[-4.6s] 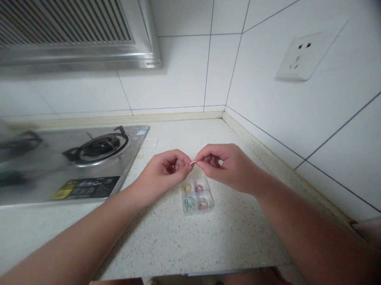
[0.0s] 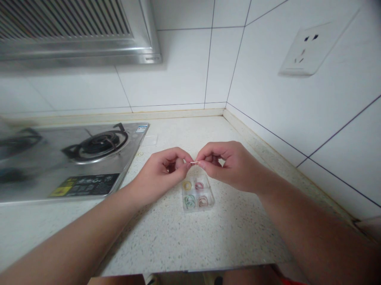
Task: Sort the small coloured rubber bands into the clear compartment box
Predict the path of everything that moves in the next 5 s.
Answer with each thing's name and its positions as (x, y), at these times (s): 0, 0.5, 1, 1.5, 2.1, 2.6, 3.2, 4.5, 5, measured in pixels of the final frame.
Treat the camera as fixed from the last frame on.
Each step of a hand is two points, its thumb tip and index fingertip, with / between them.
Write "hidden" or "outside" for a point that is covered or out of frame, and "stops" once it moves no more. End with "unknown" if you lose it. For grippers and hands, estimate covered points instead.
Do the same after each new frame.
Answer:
pale pink rubber band: (194, 162) (194, 164) (194, 160) (191, 160) (189, 156) (195, 162) (195, 162) (199, 159) (198, 157)
left hand: (191, 164)/(193, 166) (190, 165)/(193, 167) (194, 165)/(193, 167) (192, 161)/(191, 164) (190, 154)/(188, 162) (196, 159)/(191, 171) stops
right hand: (199, 165)/(196, 167) (200, 165)/(197, 168) (198, 161)/(197, 165) (202, 154)/(200, 157) (198, 160)/(196, 157) (196, 171)/(194, 159) (196, 166)/(196, 157) (197, 165)/(197, 164) (197, 164)/(200, 165)

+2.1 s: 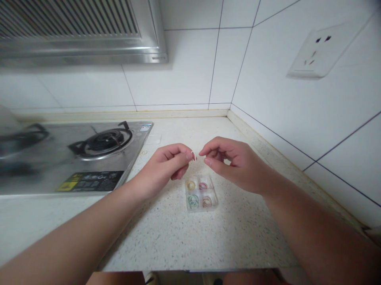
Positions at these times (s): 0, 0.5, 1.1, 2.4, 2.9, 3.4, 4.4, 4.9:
pale pink rubber band: (194, 156) (200, 162) (199, 162) (204, 159) (203, 157) (202, 156) (206, 202) (202, 188)
left hand: (196, 153)/(193, 162) (201, 159)/(196, 171) (202, 161)/(198, 170) (201, 162)/(199, 170) (201, 161)/(197, 164) (200, 158)/(194, 161) (190, 154)/(189, 159) (190, 153)/(188, 159)
right hand: (204, 160)/(201, 158) (201, 171)/(200, 159) (202, 166)/(201, 157) (203, 165)/(202, 164) (202, 164)/(206, 165) (205, 159)/(205, 161) (210, 202)/(217, 206) (209, 192)/(210, 197)

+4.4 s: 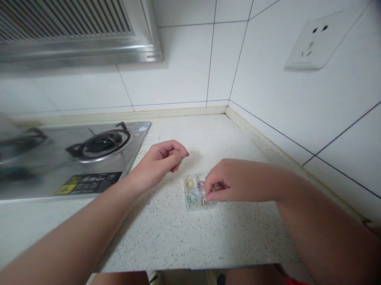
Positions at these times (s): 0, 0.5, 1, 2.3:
pale pink rubber band: (205, 200) (201, 186) (205, 201) (206, 198)
left hand: (187, 152)/(186, 157) (187, 152)/(185, 157) (188, 154)/(187, 159) (152, 157)/(151, 157)
right hand: (209, 200)/(216, 203) (208, 189)/(209, 194) (217, 200)/(232, 205) (212, 161)/(209, 164)

